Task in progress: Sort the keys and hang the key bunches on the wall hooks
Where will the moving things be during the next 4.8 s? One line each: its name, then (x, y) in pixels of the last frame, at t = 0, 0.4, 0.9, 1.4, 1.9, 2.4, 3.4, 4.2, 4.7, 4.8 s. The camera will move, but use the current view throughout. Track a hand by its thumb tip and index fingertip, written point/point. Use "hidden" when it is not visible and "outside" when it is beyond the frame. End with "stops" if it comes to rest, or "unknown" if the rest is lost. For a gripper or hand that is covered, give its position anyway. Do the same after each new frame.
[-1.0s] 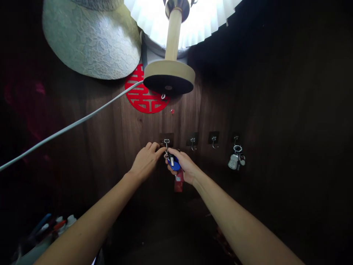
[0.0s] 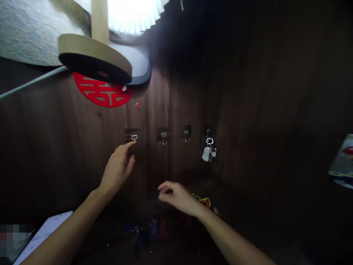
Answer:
carabiner keychain with red tag: (155, 211) (163, 240) stops
bunch of blue-headed keys: (143, 233) (143, 233) (143, 233) (143, 233) (143, 233) (143, 233) (134, 235) (133, 241) (130, 242) (130, 244)
keychain with grey pendant: (207, 152) (211, 151) (216, 154) (216, 192) hidden hidden (208, 214) stops
left hand: (133, 155)/(136, 142) (189, 149)/(197, 141) (213, 138)/(215, 137) (203, 155)/(209, 151) (160, 247)/(169, 234) outside (125, 237)/(137, 222) (132, 234)/(130, 243) (127, 226)/(129, 229) (127, 228)/(128, 230)
right hand: (160, 198)/(158, 192) (209, 144)/(216, 140) (218, 143)/(215, 144) (214, 182)/(208, 176) unknown

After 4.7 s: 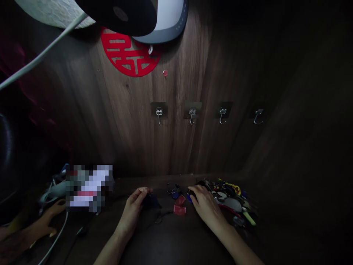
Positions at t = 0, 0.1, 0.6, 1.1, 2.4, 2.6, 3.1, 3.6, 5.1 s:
small blue fob on a key ring: (189, 197) (190, 197) (195, 197) (193, 176) (193, 133) stops
blue fob with metal keys: (175, 193) (175, 193) (175, 193) (175, 193) (175, 193) (175, 193) (179, 194) (181, 195) (198, 163)
left hand: (148, 189)/(150, 192) (148, 191)/(149, 192) (141, 191)/(142, 187) (138, 189)/(137, 187) (139, 189)/(140, 188) stops
right hand: (191, 195)/(186, 192) (190, 197)/(187, 191) (194, 195)/(192, 198) (188, 166)/(189, 171) (194, 168)/(194, 168) (187, 186)/(181, 185) (186, 190)/(187, 195) (196, 184)/(194, 184) (199, 153)/(198, 154)

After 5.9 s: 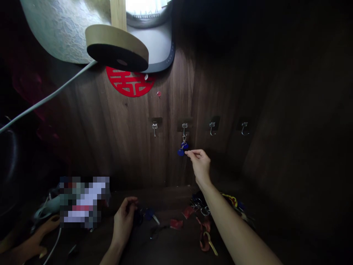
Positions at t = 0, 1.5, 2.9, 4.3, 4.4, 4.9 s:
key ring with red tag: (188, 212) (188, 212) (188, 212) (169, 219) (170, 221) (185, 187)
bunch of blue-headed keys: (147, 215) (147, 215) (145, 209) (135, 208) stops
black fob with dark blue key: hidden (198, 199) (180, 210) (184, 199) stops
left hand: (134, 203)/(136, 201) (127, 202)/(128, 196) (139, 207)/(142, 206) (161, 219)/(165, 219) (160, 220)/(164, 220) (156, 212)/(160, 210)
right hand: (188, 151)/(190, 153) (168, 228)/(161, 221) (187, 208)/(180, 206) (168, 216)/(168, 220) (169, 216)/(169, 220) (190, 170)/(189, 173)

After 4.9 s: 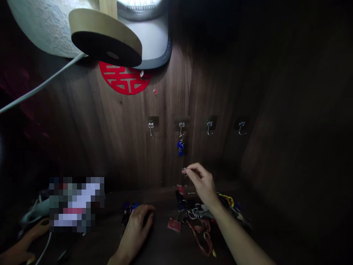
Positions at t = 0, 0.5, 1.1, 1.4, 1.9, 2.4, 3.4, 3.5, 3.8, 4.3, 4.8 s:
key ring with red tag: (181, 188) (180, 159) (178, 160) (181, 160) stops
carabiner keychain with red tag: (174, 225) (174, 225) (174, 225) (174, 225) (174, 225) (175, 229) (164, 232) (164, 233) (163, 233) (162, 222) (159, 229)
left hand: (152, 214)/(155, 211) (151, 214)/(155, 211) (151, 213)/(155, 212) (152, 215)/(156, 213) (153, 218)/(159, 215) (165, 235)/(174, 231) (154, 228)/(161, 226) (155, 230)/(163, 224) (162, 234)/(162, 233) (157, 219)/(158, 224) (155, 221)/(157, 221)
right hand: (186, 170)/(186, 173) (185, 134)/(185, 137) (185, 151)/(183, 150) (183, 176)/(180, 172) (189, 205)/(181, 206) (188, 213)/(182, 217) (168, 230)/(170, 235) (169, 228)/(171, 233) (166, 222)/(167, 228) (171, 210)/(171, 215) (167, 224)/(163, 216)

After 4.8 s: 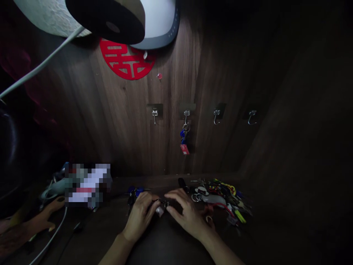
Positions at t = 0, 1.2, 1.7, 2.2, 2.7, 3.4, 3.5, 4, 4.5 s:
carabiner keychain with red tag: (162, 208) (201, 165) (190, 146) (188, 148) (187, 152) stops
bunch of blue-headed keys: (135, 193) (135, 193) (135, 193) (135, 193) (135, 193) (139, 193) (143, 196) (164, 205) (168, 208)
left hand: (159, 203)/(160, 203) (159, 199)/(162, 201) (159, 199)/(161, 201) (158, 198)/(161, 201) (157, 199)/(161, 200) (134, 193)/(136, 192) (139, 194)/(142, 195) (150, 202)/(160, 195) (152, 204)/(160, 203)
right hand: (170, 206)/(166, 199) (197, 153)/(198, 155) (188, 127)/(189, 131) (191, 137)/(191, 139) (185, 177)/(184, 172) (182, 193)/(178, 194) (182, 193)/(177, 194) (175, 207)/(163, 202) (175, 209)/(168, 207)

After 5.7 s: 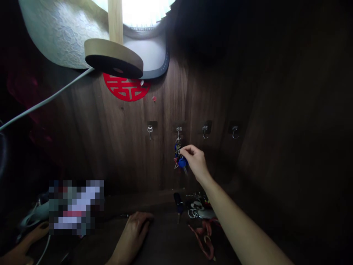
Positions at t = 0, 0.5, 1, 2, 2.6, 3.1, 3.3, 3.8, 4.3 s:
bunch of blue-headed keys: (182, 162) (181, 150) stops
keychain with grey pendant: (204, 213) (204, 213) (204, 213) (204, 213) (212, 211) (197, 217) (176, 225) (170, 214) (164, 208)
reddish-orange lanyard: (205, 238) (205, 238) (205, 238) (205, 238) (205, 238) (197, 249) (176, 264) (173, 262) (173, 262)
colourful key bunch with yellow cord: (222, 204) (222, 204) (222, 204) (222, 204) (222, 204) (222, 204) (222, 204) (222, 204) (203, 206)
left hand: (149, 222)/(155, 221) (148, 223)/(154, 220) (149, 223)/(154, 221) (149, 224)/(155, 221) (150, 223)/(155, 221) (152, 224)/(157, 221) (157, 230)/(163, 221) (159, 229)/(161, 219) (153, 219)/(153, 211)
right hand: (181, 150)/(181, 152) (181, 136)/(180, 139) (184, 150)/(181, 148) (207, 213)/(199, 209) (217, 216)/(211, 210) (204, 238)/(190, 219) (184, 251)/(169, 226) (209, 216)/(201, 203) (211, 215)/(203, 204)

